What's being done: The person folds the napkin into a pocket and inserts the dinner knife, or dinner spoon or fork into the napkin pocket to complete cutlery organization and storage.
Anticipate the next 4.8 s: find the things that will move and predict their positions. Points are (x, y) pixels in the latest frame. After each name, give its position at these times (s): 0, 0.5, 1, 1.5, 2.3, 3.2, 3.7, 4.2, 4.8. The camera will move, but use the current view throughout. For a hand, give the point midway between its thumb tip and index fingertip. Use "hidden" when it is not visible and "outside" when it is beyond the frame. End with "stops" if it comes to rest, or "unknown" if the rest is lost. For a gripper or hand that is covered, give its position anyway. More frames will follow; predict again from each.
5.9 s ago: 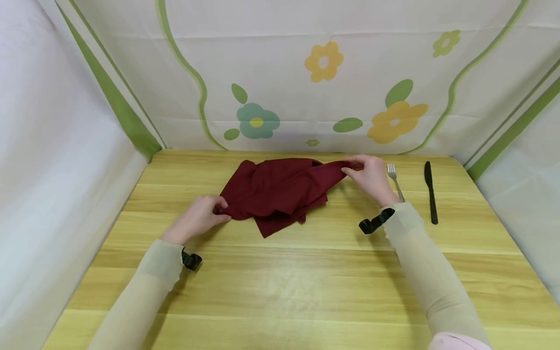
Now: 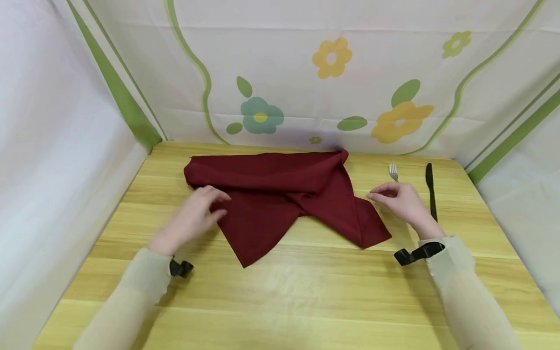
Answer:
burgundy cloth napkin: (284, 193) (283, 193) (293, 206) (285, 231) (288, 237) (289, 233) (293, 239) stops

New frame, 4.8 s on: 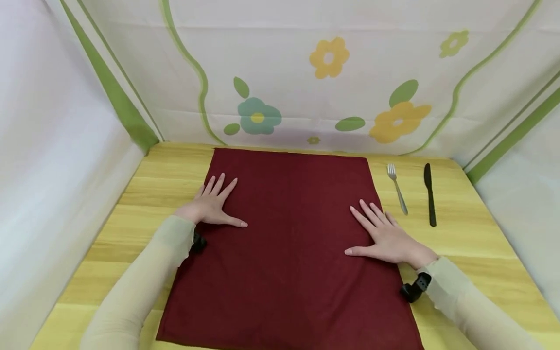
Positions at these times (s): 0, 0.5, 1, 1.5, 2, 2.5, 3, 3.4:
left hand: (238, 202) (232, 165) (219, 154) (218, 156) (217, 156) (215, 150) (210, 142) unknown
right hand: (351, 231) (364, 169) (367, 156) (368, 161) (366, 158) (367, 155) (378, 147) unknown

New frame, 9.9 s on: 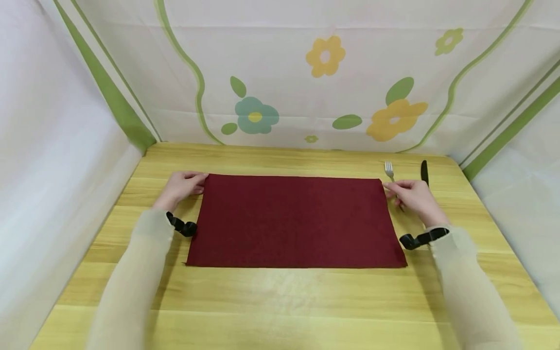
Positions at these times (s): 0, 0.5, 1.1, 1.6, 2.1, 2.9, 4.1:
left hand: (204, 174) (207, 175) (205, 170) (207, 170) (206, 166) (248, 156) (346, 180)
right hand: (389, 187) (382, 182) (379, 175) (372, 177) (375, 175) (396, 178) (401, 233)

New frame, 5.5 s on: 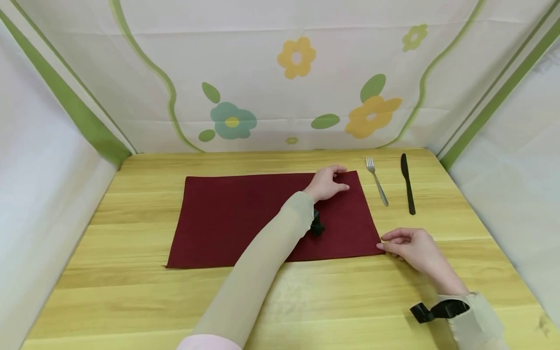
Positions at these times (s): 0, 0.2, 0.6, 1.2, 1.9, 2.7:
left hand: (349, 177) (350, 175) (358, 175) (357, 161) (347, 159) unknown

